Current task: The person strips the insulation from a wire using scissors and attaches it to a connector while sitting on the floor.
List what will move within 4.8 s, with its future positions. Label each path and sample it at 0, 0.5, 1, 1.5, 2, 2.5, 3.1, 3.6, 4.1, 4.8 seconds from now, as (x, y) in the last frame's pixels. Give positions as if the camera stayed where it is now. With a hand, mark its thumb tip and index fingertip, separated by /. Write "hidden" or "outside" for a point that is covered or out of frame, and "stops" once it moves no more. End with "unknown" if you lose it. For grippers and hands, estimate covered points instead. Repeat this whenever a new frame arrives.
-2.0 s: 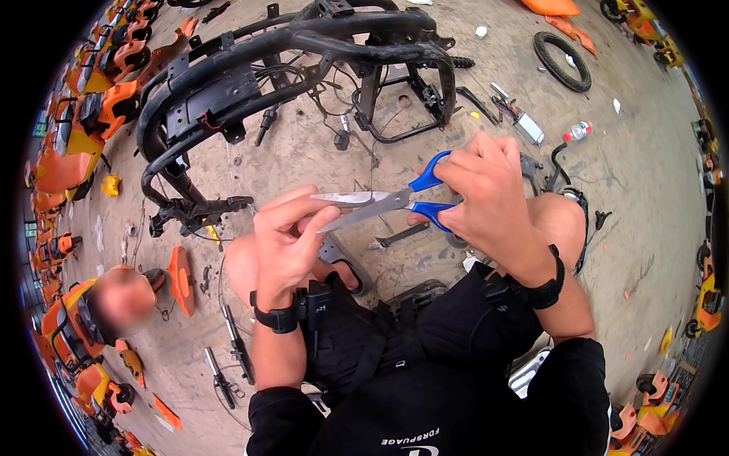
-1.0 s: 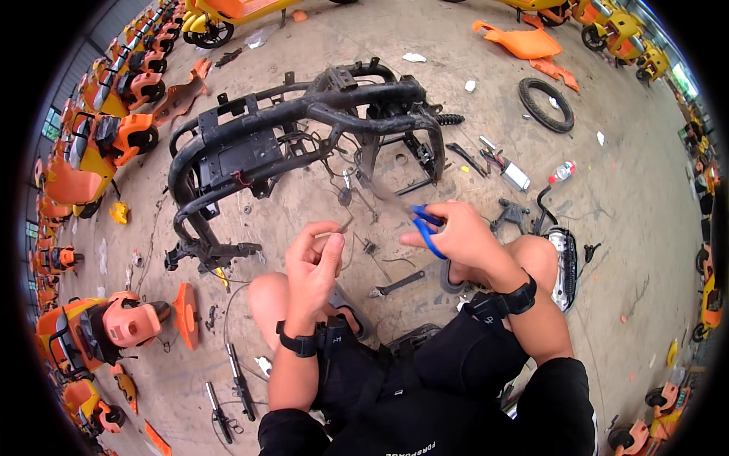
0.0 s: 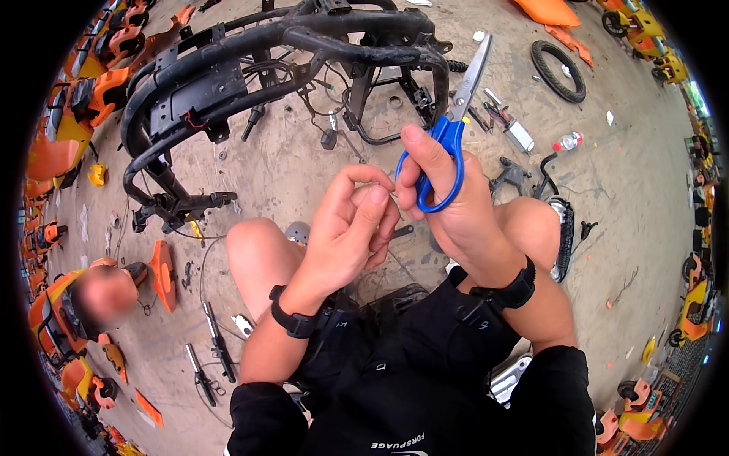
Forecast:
blue-handled scissors: (456, 114) (456, 114) (502, 100) (425, 160) (379, 187) (377, 188) (370, 189) stops
short dark wire: (386, 193) (374, 189) (371, 181) (323, 165) (357, 190) (355, 189) (350, 187) (346, 185) (342, 180) (343, 176)
left hand: (377, 187)/(393, 183) (370, 194)/(386, 171) (364, 195)/(371, 198) (314, 178)/(336, 185) (354, 195)/(366, 205) (352, 198)/(363, 207) (341, 195)/(344, 190) (348, 194)/(353, 200) (339, 189)/(347, 184) (344, 190)/(350, 189)
right hand: (415, 127)/(403, 178) (417, 130)/(415, 179) (472, 98)/(445, 129) (401, 204)/(420, 209) (367, 248)/(393, 207) (372, 240)/(408, 207) (373, 235)/(413, 207) (369, 235)/(408, 197) (373, 249)/(408, 190) (368, 249)/(407, 194)

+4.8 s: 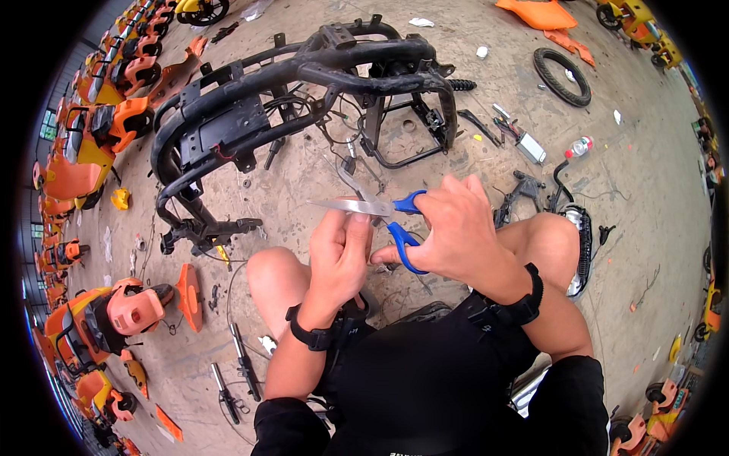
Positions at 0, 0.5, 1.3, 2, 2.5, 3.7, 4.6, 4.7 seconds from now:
blue-handled scissors: (385, 209) (382, 210) (393, 186) (386, 212) (380, 211) (384, 208) (384, 202) (384, 202)
left hand: (362, 212)/(367, 212) (355, 211)/(365, 216) (366, 216)/(376, 223) (361, 210)/(369, 219) (354, 213)/(363, 226) (351, 218)/(363, 226) (357, 208)/(360, 200) (357, 208)/(361, 201)
right hand: (387, 265)/(419, 213) (387, 260)/(428, 226) (389, 241)/(426, 195) (387, 269)/(418, 213) (390, 264)/(423, 225) (399, 251)/(419, 214) (389, 257)/(421, 207) (388, 258)/(420, 207)

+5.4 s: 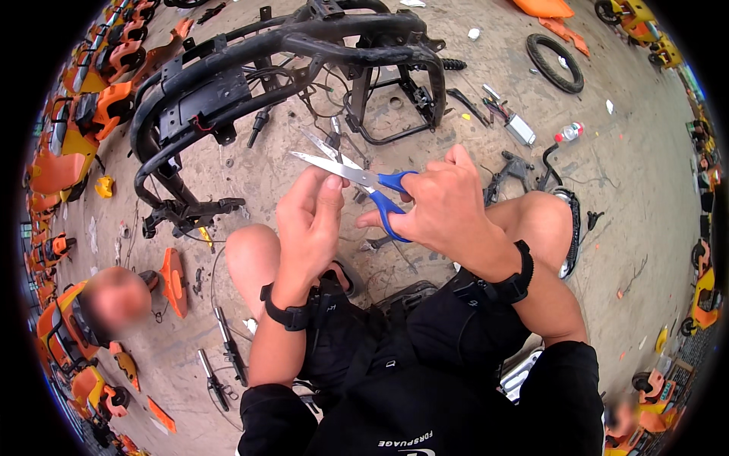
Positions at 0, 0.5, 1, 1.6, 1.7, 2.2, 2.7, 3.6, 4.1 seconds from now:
blue-handled scissors: (366, 179) (363, 175) (367, 174) (365, 178) (365, 178) (370, 179) (378, 182) (385, 201) (460, 119)
short dark wire: (341, 169) (332, 173) (336, 171) (335, 171) (332, 171) (326, 167) (317, 159) (316, 166) hidden
left hand: (337, 176)/(344, 186) (324, 174)/(335, 184) (331, 175)/(341, 174) (330, 174)/(343, 190) (327, 174)/(340, 190) (322, 171)/(335, 180) (313, 165)/(321, 164) (303, 171)/(319, 181) (243, 187)/(250, 194)
right hand: (370, 227)/(418, 201) (371, 218)/(407, 195) (367, 231)/(398, 175) (369, 220)/(414, 203) (368, 220)/(413, 204) (368, 220)/(410, 213) (381, 226)/(422, 219) (395, 228)/(431, 220) (448, 143)/(464, 151)

